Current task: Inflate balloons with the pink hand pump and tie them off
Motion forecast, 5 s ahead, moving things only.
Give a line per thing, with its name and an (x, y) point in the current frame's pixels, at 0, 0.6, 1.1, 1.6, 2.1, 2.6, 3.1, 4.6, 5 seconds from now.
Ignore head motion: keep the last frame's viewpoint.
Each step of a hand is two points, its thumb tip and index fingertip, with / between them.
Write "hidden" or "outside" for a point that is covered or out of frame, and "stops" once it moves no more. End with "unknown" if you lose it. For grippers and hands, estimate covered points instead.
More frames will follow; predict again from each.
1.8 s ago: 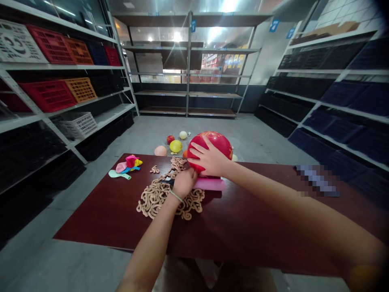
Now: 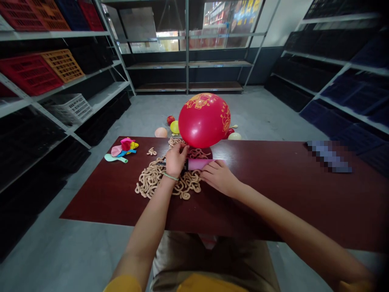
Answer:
red balloon with gold print: (204, 120) (210, 127) (213, 130) (213, 132) (213, 133) (206, 128) (206, 130) (191, 129) (190, 130)
short beige cord piece: hidden hidden (214, 161) (217, 135) (183, 134) (183, 138) (185, 141) (198, 141) (197, 142)
left hand: (187, 146)/(188, 147) (189, 147)/(189, 149) (193, 149)/(193, 152) (193, 149)/(194, 151) (192, 148)/(192, 149) (187, 144)/(188, 146) (184, 142)/(185, 148) (192, 146)/(195, 142) (196, 150)/(198, 149)
right hand: (204, 178)/(202, 177) (208, 182)/(206, 182) (223, 152)/(224, 151) (224, 125)/(220, 128) (187, 124)/(188, 127) (186, 133)/(185, 136) (194, 139)/(191, 139) (207, 139)/(207, 141) (202, 138)/(201, 142)

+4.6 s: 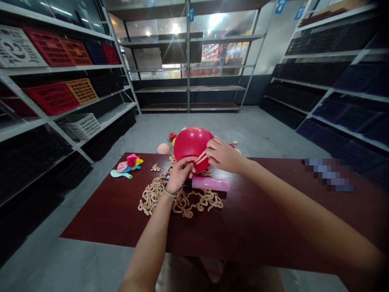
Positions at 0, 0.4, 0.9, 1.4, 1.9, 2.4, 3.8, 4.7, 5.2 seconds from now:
red balloon with gold print: (194, 148) (193, 148) (206, 148) (202, 148) (205, 150) (206, 148) (202, 148) (202, 148) (208, 149)
short beige cord piece: (200, 158) (200, 160) (202, 167) (196, 163) (197, 160) (196, 168) (194, 168) (196, 168) (198, 168)
left hand: (195, 163)/(197, 159) (199, 167)/(200, 166) (203, 168)/(203, 174) (199, 164)/(198, 175) (195, 159)/(198, 166) (201, 165)/(198, 166) (196, 165)/(191, 164) (198, 164)/(195, 165) (198, 164)/(194, 166)
right hand: (209, 157)/(209, 159) (205, 156)/(204, 159) (195, 155)/(206, 159) (188, 154)/(199, 161) (208, 150)/(207, 156) (207, 156)/(205, 158) (199, 162)/(200, 164) (203, 160)/(202, 161) (208, 160)/(208, 161)

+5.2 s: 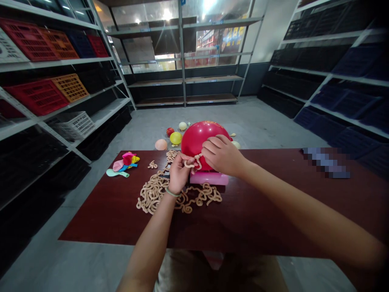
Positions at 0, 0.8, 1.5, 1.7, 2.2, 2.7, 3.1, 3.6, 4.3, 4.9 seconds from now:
red balloon with gold print: (204, 144) (198, 140) (203, 137) (207, 137) (217, 92) (218, 91) (218, 91) hidden hidden hidden
short beige cord piece: (194, 163) (196, 163) (201, 165) (199, 164) (207, 124) hidden hidden hidden hidden hidden
pale mint balloon: (115, 173) (115, 173) (115, 173) (115, 173) (115, 173) (115, 173) (115, 173) (113, 174) (178, 172) (202, 166)
left hand: (194, 159)/(190, 161) (196, 160)/(194, 162) (198, 161)/(196, 164) (199, 160)/(197, 162) (215, 145)/(208, 131) (190, 150)/(190, 148) (144, 166)/(147, 163) (112, 181)/(115, 178) (181, 167)/(183, 164) (203, 165)/(197, 163)
right hand: (204, 155)/(204, 155) (204, 154)/(203, 157) (217, 158)/(215, 157) (215, 160)/(212, 159) (227, 142)/(220, 130) (210, 157)/(204, 152) (170, 171)/(165, 170) (126, 176)/(124, 177) (181, 162)/(180, 162) (213, 167)/(213, 165)

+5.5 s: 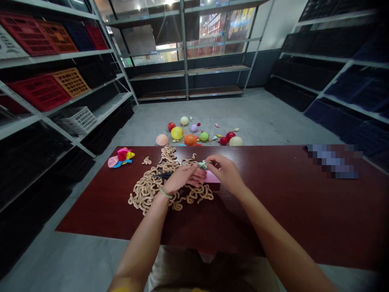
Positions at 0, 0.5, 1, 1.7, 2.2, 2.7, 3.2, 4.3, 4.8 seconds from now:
pale mint balloon: (202, 165) (192, 155) (169, 151) (147, 157) (152, 156) (156, 157) (153, 159) (116, 137) (146, 133)
pink hand pump: (208, 177) (208, 177) (190, 174) (200, 163) (201, 169) (200, 168) (198, 167) (194, 167) (195, 165)
left hand: (200, 163)/(205, 176) (193, 158)/(195, 156) (175, 152)/(174, 149) (151, 151)/(153, 147) (156, 150)/(155, 146) (165, 151)/(163, 147) (163, 148)/(169, 153) (142, 133)/(143, 136) (163, 135)/(166, 140)
right hand: (208, 164)/(206, 163) (200, 170)/(201, 168) (200, 178)/(196, 172) (211, 171)/(204, 157) (211, 176)/(202, 163) (210, 176)/(203, 162) (206, 175)/(204, 162) stops

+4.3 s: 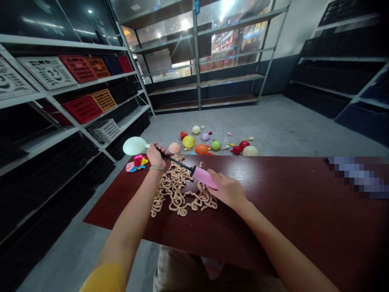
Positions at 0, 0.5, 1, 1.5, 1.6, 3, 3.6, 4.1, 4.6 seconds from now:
pale mint balloon: (134, 146) (159, 143) (162, 157) (167, 144) (168, 142) (158, 147) (156, 148) (160, 144) hidden
left hand: (155, 142)/(156, 145) (173, 144)/(175, 149) (179, 157)/(181, 161) unknown
right hand: (210, 185)/(208, 171) (211, 185)/(211, 170) (209, 188)/(209, 174) (211, 186)/(212, 172) (210, 186)/(211, 172) (208, 185)/(209, 170) (213, 185)/(211, 170) (214, 184)/(213, 169) (217, 180)/(217, 168)

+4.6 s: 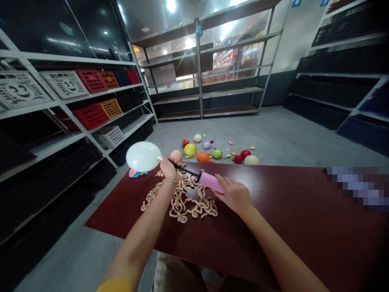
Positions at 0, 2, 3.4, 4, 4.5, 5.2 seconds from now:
pale mint balloon: hidden (140, 154) hidden (139, 167) (132, 164) (140, 150)
pink hand pump: (206, 179) (220, 173) (209, 177) (209, 177) (213, 176) (205, 178)
right hand: (216, 188)/(216, 175) (234, 181)/(232, 170) (221, 187)/(220, 174) (222, 186)/(220, 173) (224, 183)/(222, 171) (218, 184)/(216, 175)

